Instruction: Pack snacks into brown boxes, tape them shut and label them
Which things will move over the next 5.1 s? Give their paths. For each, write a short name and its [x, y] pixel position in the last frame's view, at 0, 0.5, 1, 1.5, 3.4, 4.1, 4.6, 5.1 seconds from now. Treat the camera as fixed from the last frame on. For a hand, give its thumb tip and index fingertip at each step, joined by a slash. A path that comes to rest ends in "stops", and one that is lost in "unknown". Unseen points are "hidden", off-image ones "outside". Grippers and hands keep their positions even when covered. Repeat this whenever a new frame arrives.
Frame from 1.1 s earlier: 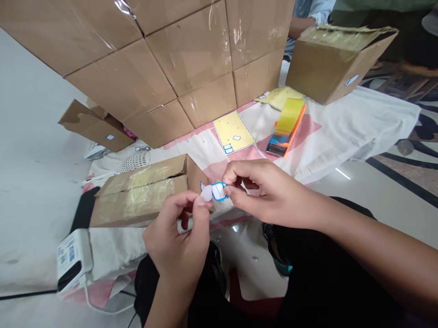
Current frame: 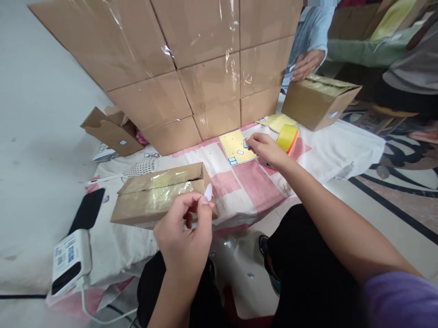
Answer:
taped brown cardboard box: [162, 196] [162, 196] [162, 196] [162, 196] [166, 204] [147, 241] hidden [400, 117]
small white label: [208, 192] [174, 210] [169, 210] [217, 201] [210, 187] hidden hidden hidden
left hand: [201, 200]/[204, 203] [163, 218]/[168, 222] [160, 221]/[164, 222] [209, 209]/[207, 207] [121, 199]/[123, 201] [117, 203]/[123, 201] [146, 196]/[152, 193] [191, 184]/[188, 185]
right hand: [245, 140]/[248, 147] [241, 149]/[245, 150] [227, 149]/[226, 148] [227, 202]/[218, 200] [212, 191]/[217, 180] [202, 228]/[194, 167] [355, 153]/outside [374, 139]/[419, 115]

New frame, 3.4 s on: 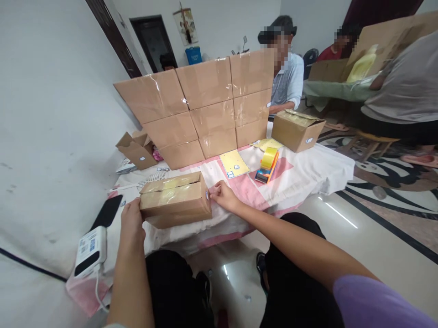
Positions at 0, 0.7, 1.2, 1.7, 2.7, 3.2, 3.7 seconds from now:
taped brown cardboard box: [174, 200] [174, 205] [279, 136] [328, 149] [319, 140] stops
small brown cardboard box with flaps: [137, 151] [137, 151] [137, 151] [137, 151] [137, 151] [136, 150] [118, 149]
left hand: [142, 198]/[141, 201] [139, 200]/[142, 200] [160, 195]/[163, 196] [193, 190]/[191, 192] [190, 218]/[194, 224] unknown
right hand: [209, 198]/[214, 189] [199, 222]/[196, 176] [298, 166]/[333, 130] [336, 159]/[365, 142] [198, 168]/[200, 163] [131, 159]/[127, 146] [138, 146]/[129, 141]

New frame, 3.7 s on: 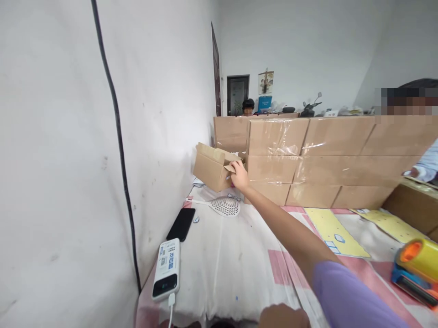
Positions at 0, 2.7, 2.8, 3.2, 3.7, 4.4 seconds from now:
small brown cardboard box with flaps: [215, 169] hidden [280, 240] [282, 241] [280, 247] [290, 244]
white snack packet: hidden [293, 225] [291, 236] [288, 236] [295, 244] [296, 236]
left hand: outside [285, 214]/[288, 211] [285, 231]/[290, 230] [283, 231]/[282, 226] [295, 247]/[295, 253] [297, 237]/[295, 242]

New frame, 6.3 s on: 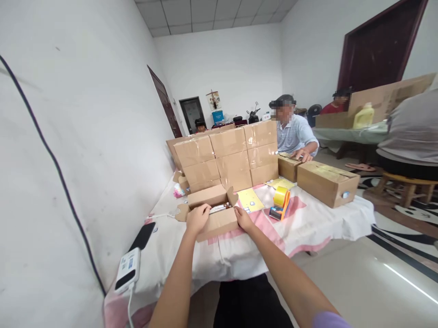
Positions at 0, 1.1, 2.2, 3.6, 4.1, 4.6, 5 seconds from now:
orange and blue tape dispenser with yellow roll: [280, 203] [280, 203] [280, 203] [280, 203] [280, 203] [268, 208] [248, 217]
left hand: [208, 207]/[212, 209] [184, 216]/[180, 208] [193, 217]/[185, 206] [225, 220]/[218, 208] stops

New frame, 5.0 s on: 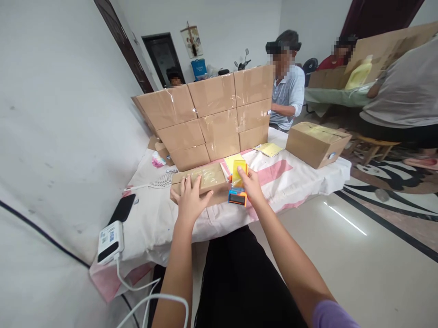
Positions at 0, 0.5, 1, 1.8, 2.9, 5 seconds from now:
orange and blue tape dispenser with yellow roll: [238, 183] [238, 192] [242, 201] [240, 209] [236, 208] [261, 215]
left hand: [209, 190]/[201, 177] [230, 211]/[236, 211] [238, 216]/[240, 219] [237, 243]/[241, 246] [208, 259]/[214, 258] [201, 254]/[201, 255]
right hand: [239, 166]/[235, 172] [244, 171]/[234, 183] [247, 179]/[237, 188] [247, 183]/[244, 196] [245, 192]/[234, 190] [275, 181]/[262, 196]

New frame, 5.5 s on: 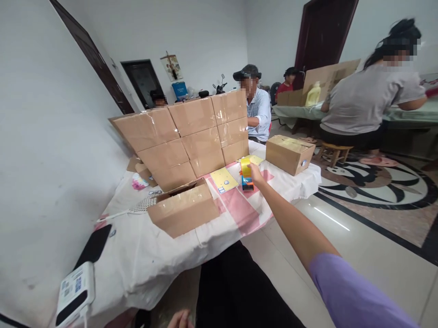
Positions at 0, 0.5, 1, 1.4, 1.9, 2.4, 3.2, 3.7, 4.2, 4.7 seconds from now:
strip of clear tape: hidden hidden [206, 311] [206, 297] [145, 209] [161, 204] hidden hidden hidden [178, 200]
right hand: [247, 165]/[244, 169] [231, 215]/[229, 214] [206, 321]/[213, 317] [203, 265]/[214, 263] [150, 198]/[159, 204] [158, 198]/[165, 201] [160, 197]/[165, 195] [160, 203]/[155, 192] [165, 207]/[163, 196] [196, 218]/[187, 202]

